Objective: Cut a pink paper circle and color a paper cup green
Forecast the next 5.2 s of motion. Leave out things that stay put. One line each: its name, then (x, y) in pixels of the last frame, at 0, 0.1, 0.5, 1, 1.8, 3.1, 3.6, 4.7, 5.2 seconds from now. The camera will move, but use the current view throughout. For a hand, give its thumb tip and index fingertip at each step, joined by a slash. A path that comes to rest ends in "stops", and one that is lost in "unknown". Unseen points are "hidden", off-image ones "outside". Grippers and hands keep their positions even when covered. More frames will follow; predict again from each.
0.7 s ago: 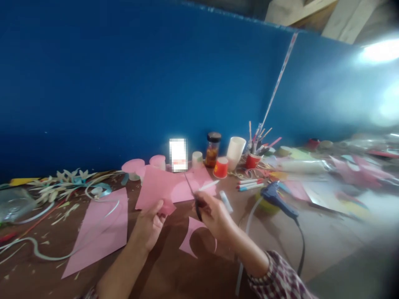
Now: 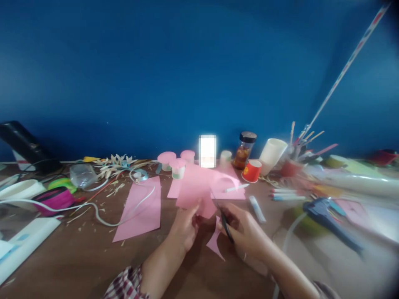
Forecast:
pink paper piece: (198, 189) (200, 195) (200, 198) stops

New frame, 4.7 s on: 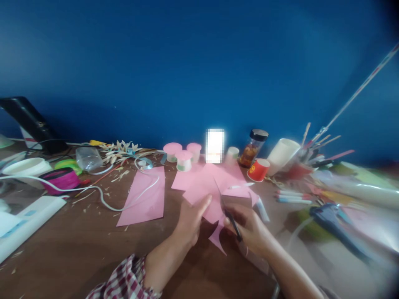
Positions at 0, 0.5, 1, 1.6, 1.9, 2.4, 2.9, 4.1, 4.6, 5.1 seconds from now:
right hand: (222, 219)/(219, 213) (221, 218)/(219, 213) (221, 218)/(219, 214) (222, 218)/(224, 221) (221, 219)/(221, 216) (221, 221)/(218, 212) (224, 217)/(220, 211) (224, 217)/(223, 216) (224, 217)/(224, 216) (225, 216)/(229, 221)

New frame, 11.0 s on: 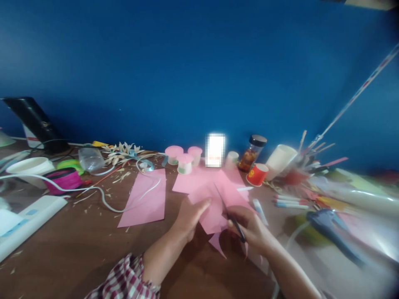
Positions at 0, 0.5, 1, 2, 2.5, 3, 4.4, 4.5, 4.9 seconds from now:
black-handled scissors: (228, 213) (227, 213) (227, 213) (228, 214) (228, 212) (234, 205) (253, 198) (255, 198) (251, 198)
pink paper piece: (209, 204) (208, 204) (207, 204) (208, 207) (210, 210) (212, 211) (223, 204) (223, 205) (220, 202)
left hand: (211, 197)/(206, 194) (213, 196)/(207, 192) (212, 196)/(207, 192) (214, 199)/(211, 194) (215, 203)/(213, 197) (217, 206)/(215, 200) (230, 217)/(226, 212) (232, 219)/(228, 217) (228, 215)/(224, 211)
right hand: (225, 220)/(230, 225) (226, 220)/(227, 225) (225, 221)/(221, 219) (223, 224)/(231, 229) (225, 222)/(228, 226) (229, 212)/(227, 206) (242, 199)/(245, 193) (244, 198)/(247, 192) (240, 200)/(243, 194)

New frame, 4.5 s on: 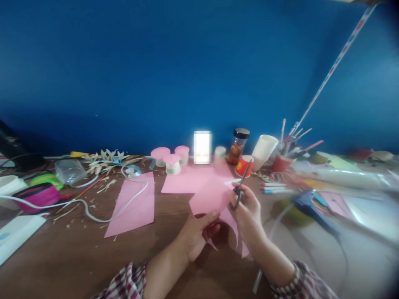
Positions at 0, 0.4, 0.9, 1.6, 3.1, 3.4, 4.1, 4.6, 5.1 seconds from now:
black-handled scissors: (239, 189) (236, 189) (231, 189) (225, 191) (211, 202) stops
pink paper piece: (210, 199) (206, 197) (202, 194) (195, 189) stops
right hand: (229, 190)/(233, 184) (225, 192)/(229, 186) (220, 195)/(224, 187) (214, 197)/(218, 187) (206, 210)/(205, 209) stops

